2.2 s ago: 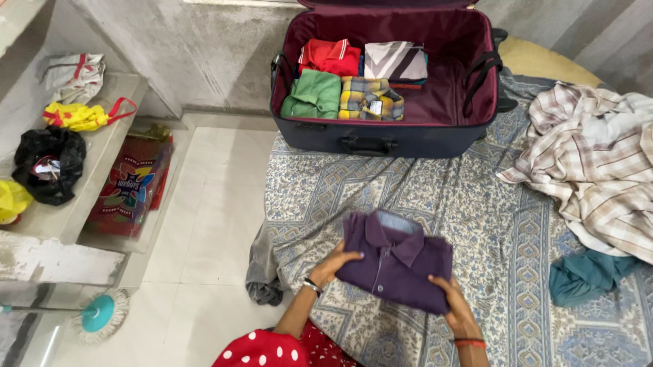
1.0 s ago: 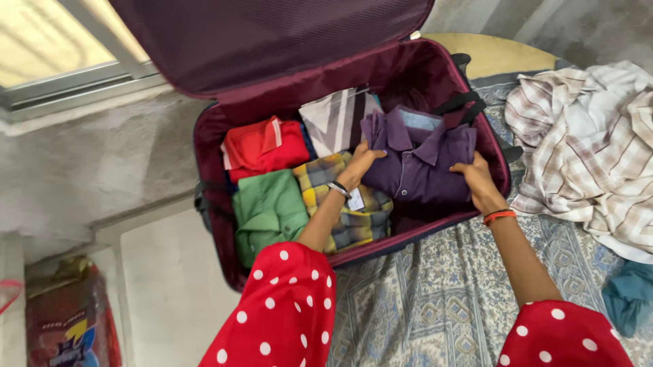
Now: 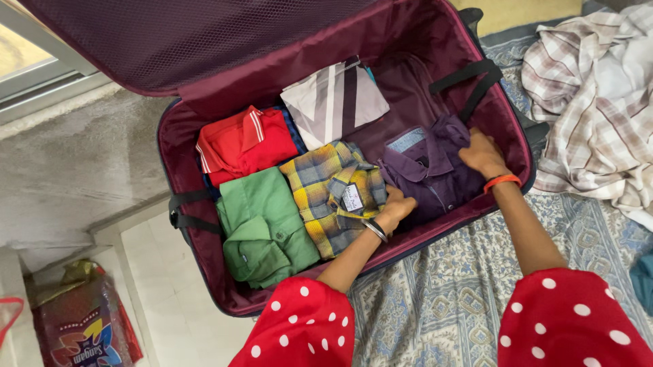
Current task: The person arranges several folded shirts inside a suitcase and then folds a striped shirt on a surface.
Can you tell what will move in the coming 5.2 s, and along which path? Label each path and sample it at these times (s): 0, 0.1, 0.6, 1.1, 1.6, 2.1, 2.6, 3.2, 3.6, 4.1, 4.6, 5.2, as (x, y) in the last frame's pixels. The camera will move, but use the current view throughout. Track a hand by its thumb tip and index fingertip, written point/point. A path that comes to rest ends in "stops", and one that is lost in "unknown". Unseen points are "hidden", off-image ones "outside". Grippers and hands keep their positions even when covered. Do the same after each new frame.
folded purple collared shirt: (431, 169) (431, 169) (438, 168) (427, 162) (420, 164) (420, 155) (415, 159) (408, 159) (401, 152) (404, 134) stops
left hand: (415, 199)/(387, 185) (415, 200)/(386, 188) (415, 180)/(394, 157) (389, 135)/(386, 119) (388, 130)/(395, 110) (376, 142)/(362, 131) (372, 149)/(368, 132) (392, 174)/(387, 141) (390, 167)/(383, 143) (408, 178)/(401, 144) (420, 198)/(407, 197) (431, 306)/(421, 278)
right hand: (465, 152)/(470, 135) (464, 156)/(472, 135) (476, 151)/(481, 143) (457, 181)/(470, 179) (442, 189)/(465, 184) (396, 206)/(414, 195) (389, 208)/(393, 203) (418, 168)/(428, 138) (404, 158)/(390, 130) (409, 180)/(401, 148) (438, 201)/(443, 182) (449, 309)/(458, 276)

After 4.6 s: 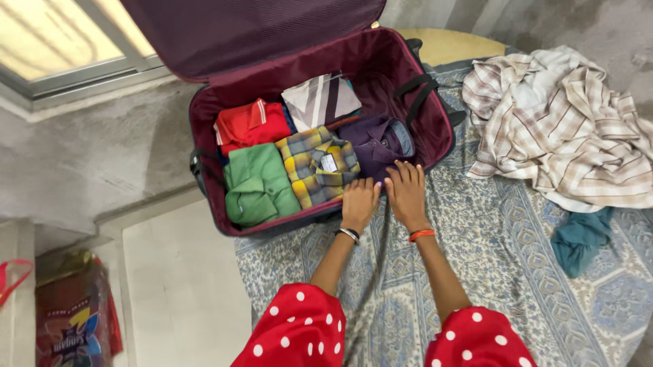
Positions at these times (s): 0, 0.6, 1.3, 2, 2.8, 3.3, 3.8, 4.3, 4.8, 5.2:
white and beige plaid shirt: (561, 138) (561, 138) (561, 138) (561, 138) (561, 138) (550, 153) (520, 176) (453, 224) (431, 254) (400, 292)
left hand: (379, 185)/(371, 187) (391, 276)/(381, 249) (437, 286)/(427, 257) (510, 266)/(500, 235) (567, 237)/(559, 207) (531, 212)/(526, 213) (474, 250)/(474, 244) (404, 309)/(410, 288) (392, 330)/(399, 307) (430, 317)/(433, 293)
right hand: (386, 179)/(390, 168) (408, 284)/(413, 253) (443, 301)/(451, 270) (511, 276)/(524, 244) (569, 213)/(565, 192) (580, 230)/(569, 221) (570, 243)/(562, 234) (496, 306)/(470, 275) (446, 331)/(462, 290) (433, 352)/(419, 319)

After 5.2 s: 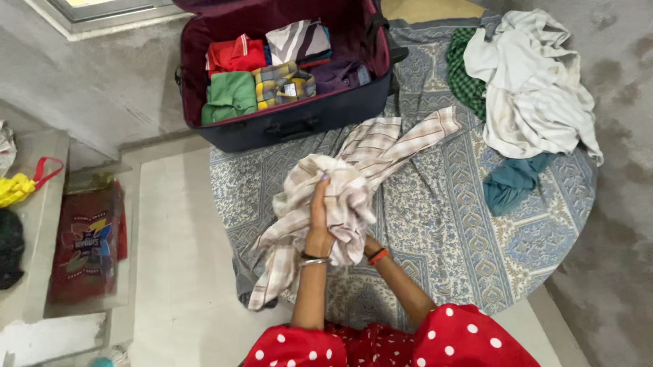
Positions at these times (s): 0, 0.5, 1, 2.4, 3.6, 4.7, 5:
white and beige plaid shirt: (332, 194) (349, 191) (367, 199) (375, 196) (367, 188) (373, 198) (377, 203)
left hand: (320, 179)/(335, 172) (382, 178)/(397, 188) (353, 202)/(356, 199) (333, 216)/(343, 195) (346, 180)/(346, 172) (316, 197)/(314, 192) (318, 200)/(316, 198)
right hand: (332, 224)/(334, 206) (394, 211)/(408, 190) (446, 200)/(458, 188) (467, 242)/(458, 227) (371, 201)/(376, 192) (444, 201)/(455, 201) (444, 214)/(449, 218)

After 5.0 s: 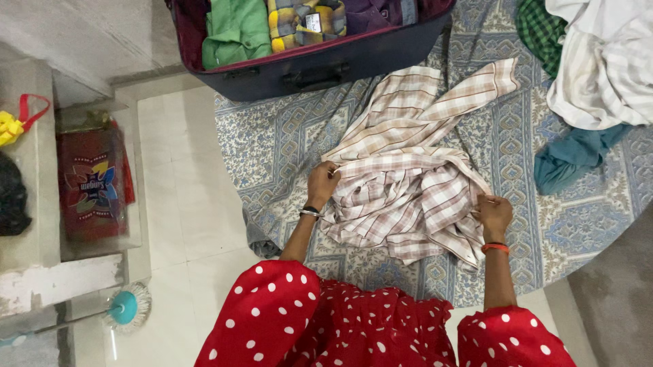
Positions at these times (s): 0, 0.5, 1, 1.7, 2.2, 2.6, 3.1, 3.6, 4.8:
left hand: (339, 172)/(336, 170) (341, 184)/(339, 174) (397, 206)/(405, 182) (406, 229)/(403, 216) (401, 212)/(399, 205) (402, 215)/(392, 210) (403, 213)/(402, 209) (403, 210)/(404, 207) (404, 205)/(402, 212)
right hand: (479, 193)/(484, 196) (472, 192)/(471, 195) (409, 205)/(411, 205) (414, 228)/(416, 224) (418, 217)/(424, 209) (412, 216)/(417, 208) (414, 217)/(415, 206) (409, 223)/(414, 208) (404, 215)/(409, 212)

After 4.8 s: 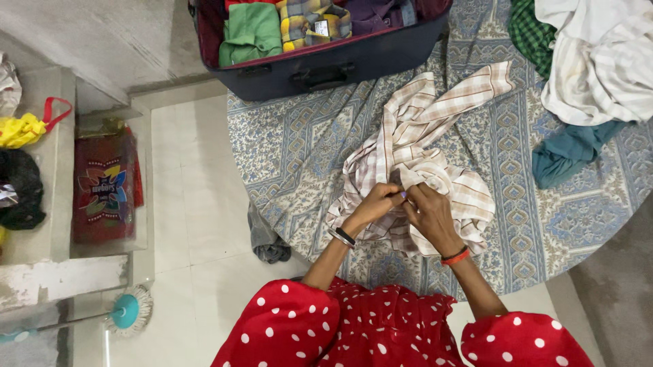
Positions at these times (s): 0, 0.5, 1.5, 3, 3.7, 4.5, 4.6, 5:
white and beige plaid shirt: (413, 173) (412, 174) (414, 173) (414, 173) (416, 173) (427, 176) (422, 176) (414, 174)
left hand: (405, 194)/(404, 202) (403, 188)/(399, 198) (417, 199)/(413, 195) (414, 189)/(415, 184) (413, 177)/(419, 171) (320, 192)/(315, 188) (314, 193)/(308, 186) (357, 229)/(356, 228)
right hand: (405, 201)/(410, 197) (410, 199)/(411, 194) (426, 200)/(425, 197) (421, 191)/(421, 185) (423, 182)/(434, 172) (555, 133)/(561, 129) (538, 123)/(551, 118) (445, 137)/(457, 128)

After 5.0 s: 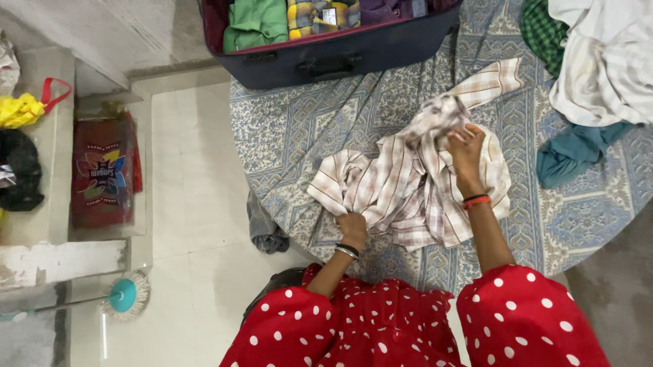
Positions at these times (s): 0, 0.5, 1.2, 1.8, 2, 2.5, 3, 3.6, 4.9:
left hand: (358, 226)/(357, 224) (393, 209)/(383, 192) (393, 234)/(394, 228) (403, 183)/(407, 166) (402, 177)/(404, 167) (415, 170)/(412, 168) (429, 182)/(425, 182) (428, 192)/(426, 189) (430, 197)/(426, 195)
right hand: (452, 137)/(464, 129) (428, 191)/(436, 182) (439, 220)/(444, 209) (426, 175)/(429, 165) (422, 178)/(433, 174) (427, 176)/(428, 174) (441, 182)/(442, 188) (438, 189)/(439, 189) (441, 199)/(440, 196)

